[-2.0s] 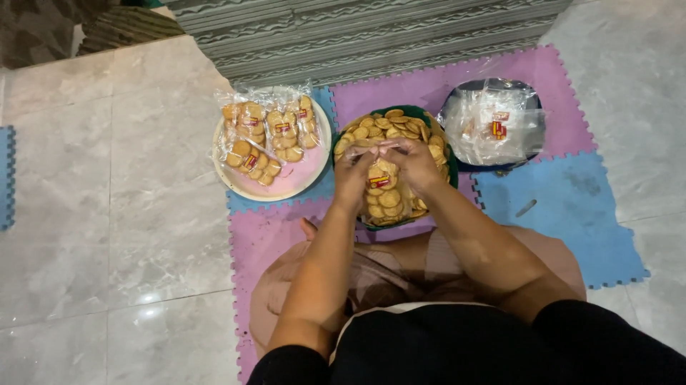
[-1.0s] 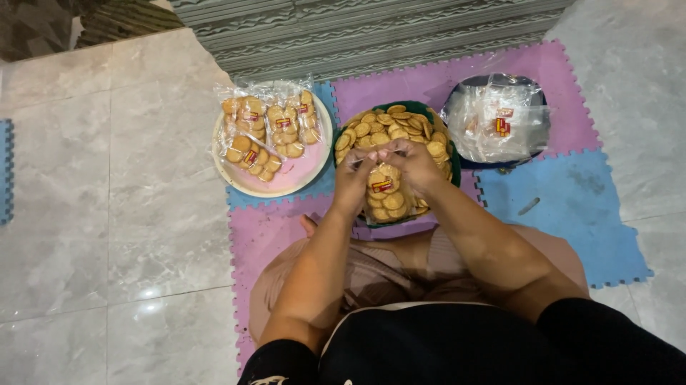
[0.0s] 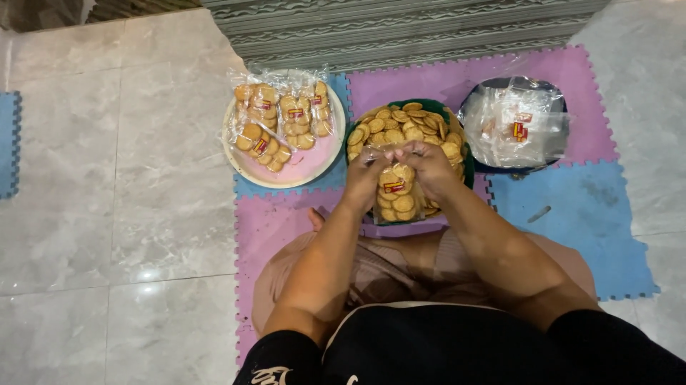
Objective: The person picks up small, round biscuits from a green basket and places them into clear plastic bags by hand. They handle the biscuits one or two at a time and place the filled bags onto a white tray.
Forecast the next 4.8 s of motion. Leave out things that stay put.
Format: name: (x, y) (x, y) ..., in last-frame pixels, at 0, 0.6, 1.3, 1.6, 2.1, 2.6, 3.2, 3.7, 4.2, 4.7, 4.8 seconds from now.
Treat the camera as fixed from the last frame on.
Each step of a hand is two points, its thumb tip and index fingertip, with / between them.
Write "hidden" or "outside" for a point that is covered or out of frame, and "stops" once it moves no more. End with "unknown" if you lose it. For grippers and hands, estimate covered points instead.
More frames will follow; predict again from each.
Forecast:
filled clear bag of biscuits: (396, 189) (395, 190) (388, 186) (376, 167) (334, 165) (259, 173) (237, 139) (235, 135) (247, 143) stops
filled clear bag of biscuits: (262, 147) (262, 147) (262, 147) (262, 147) (260, 150) (253, 126) (268, 130) stops
left hand: (390, 152)/(385, 158) (390, 154)/(387, 163) (376, 144)/(378, 155) (345, 135)/(356, 139) (273, 166)/(256, 155) (246, 138)/(225, 129) (264, 174)/(260, 145) (256, 169)/(257, 153) (263, 171)/(250, 155) (291, 183)/(296, 167) (288, 186)/(290, 171)
right hand: (395, 150)/(402, 153) (391, 155)/(399, 156) (400, 151)/(405, 153) (386, 184)/(390, 152) (345, 189)/(356, 136) (276, 194)/(276, 148) (262, 166)/(255, 128) (266, 179)/(263, 165) (339, 206)/(335, 195) (491, 133)/(521, 109) (474, 150)/(503, 106)

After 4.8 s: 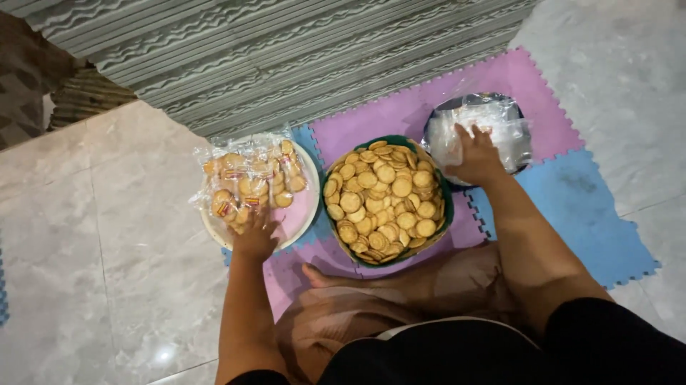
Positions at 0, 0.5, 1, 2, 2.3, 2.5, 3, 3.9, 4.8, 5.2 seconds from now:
clear plastic bag with red and yellow label: (480, 133) (471, 134) (339, 193) (335, 212) (352, 197) (370, 237) (354, 246) (357, 245) (321, 216) (326, 220)
left hand: (277, 239)/(277, 224) (331, 216)/(326, 196) (282, 205)/(329, 179) (323, 212)/(273, 177) (241, 228)/(307, 179) (303, 210)/(369, 190) (318, 207)/(356, 199) (363, 236)/(379, 206) (273, 204)/(319, 191) (284, 202)/(325, 193)
right hand: (442, 172)/(458, 126) (463, 149)/(460, 125) (381, 215)/(380, 212) (382, 196)/(363, 197) (390, 181)/(385, 157) (383, 189)/(369, 170) (369, 200)/(352, 187) (369, 246)/(377, 239) (382, 229)/(382, 222) (367, 249)/(368, 238)

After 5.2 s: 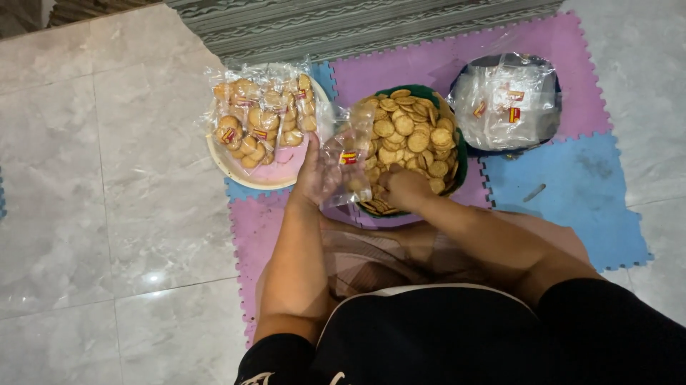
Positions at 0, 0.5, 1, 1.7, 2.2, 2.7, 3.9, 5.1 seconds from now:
clear plastic bag with red and yellow label: (348, 156) (366, 171) (378, 188) (382, 191) (397, 174) (395, 141) (355, 123) (367, 133)
small round biscuit: hidden (416, 110) (402, 149) (392, 170) (384, 207) (368, 150) (321, 132) (329, 135)
left hand: (305, 131)/(348, 129) (332, 142)/(376, 149) (364, 161)/(385, 170) (376, 171)/(386, 172) (390, 202)/(387, 153) (373, 157)/(384, 166) (323, 142)/(322, 134) (328, 144)/(327, 134)
right hand: (380, 196)/(381, 186) (427, 113)/(434, 103) (410, 151)/(406, 142) (405, 162)/(404, 151) (402, 153)/(405, 145) (424, 136)/(427, 118) (397, 178)/(393, 175) (428, 112)/(438, 100)

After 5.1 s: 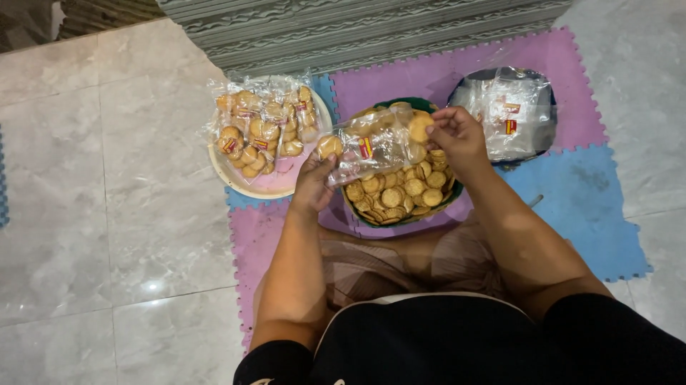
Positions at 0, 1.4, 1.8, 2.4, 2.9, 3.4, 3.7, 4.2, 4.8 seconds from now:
clear plastic bag with red and yellow label: (368, 145) (380, 152) (379, 148) (383, 152) (388, 182) (386, 181) (382, 145) (339, 126) (353, 137)
small round biscuit: (330, 148) (343, 152) (346, 150) (349, 154) (363, 203) (363, 210) (345, 151) (305, 144) (312, 149)
small round biscuit: (421, 128) (370, 161) (369, 159) (367, 166) (382, 201) (381, 210) (356, 167) (318, 156) (327, 162)
left hand: (330, 156)/(328, 146) (345, 161)/(345, 157) (344, 158)/(347, 157) (342, 160)/(350, 158) (372, 185)/(378, 171) (382, 204)/(382, 197) (346, 150)/(348, 148) (304, 147)/(306, 146) (319, 146)/(320, 136)
right hand: (427, 126)/(436, 115) (392, 163)/(388, 147) (384, 167)/(388, 145) (392, 172)/(384, 149) (399, 192)/(400, 183) (395, 171)/(404, 168) (404, 144)/(400, 141) (394, 167)/(391, 156) (377, 175)/(379, 170)

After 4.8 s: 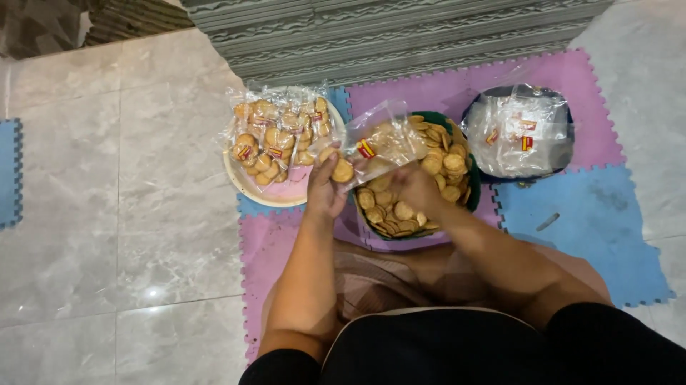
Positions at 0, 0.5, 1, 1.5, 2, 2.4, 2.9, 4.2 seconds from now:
clear plastic bag with red and yellow label: (369, 148) (369, 145) (374, 152) (383, 159) (391, 161) stops
small round biscuit: (328, 158) (325, 156) (331, 157) (344, 162) (354, 171) (354, 172) (356, 172) (360, 173)
small round biscuit: (342, 171) (338, 169) (343, 172) (355, 177) (366, 187) (366, 188) (368, 188) (374, 189)
small round biscuit: hidden (440, 116) (423, 133) (410, 158) (403, 162) (388, 164) stops
left hand: (335, 155)/(336, 146) (330, 154)/(329, 145) (337, 156)/(333, 152) (353, 161)/(351, 155) (372, 177)/(363, 159) (374, 181)/(362, 166) (373, 178)/(365, 168) (381, 179)/(373, 167)
right hand: (389, 186)/(391, 181) (453, 117)/(464, 103) (432, 131)/(441, 117) (414, 173)/(405, 136) (413, 178)/(409, 144) (408, 178)/(407, 148) (412, 176)/(401, 157) (398, 175)/(395, 155)

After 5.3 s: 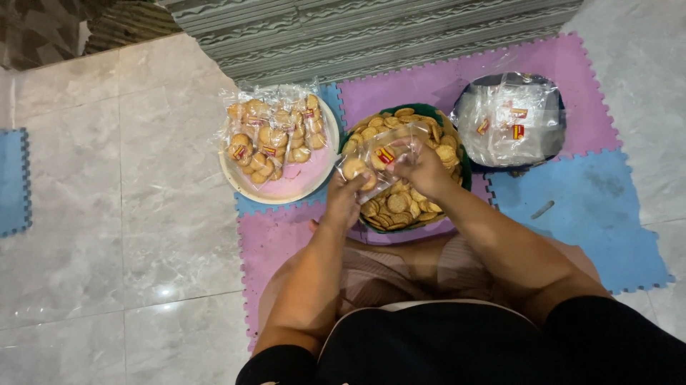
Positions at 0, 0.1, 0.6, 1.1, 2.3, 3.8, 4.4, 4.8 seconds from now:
small round biscuit: (382, 158) (380, 158) (374, 158) (370, 161) (374, 163) (374, 160) (367, 160) (368, 161)
left hand: (367, 176)/(356, 165) (364, 173)/(356, 165) (370, 179)/(357, 164) (348, 166)/(356, 164) (371, 179)/(363, 166) (346, 159)/(364, 159) (344, 159)/(357, 158) (367, 171)/(364, 166)
right hand: (389, 168)/(394, 143) (388, 168)/(392, 145) (390, 169)/(390, 150) stops

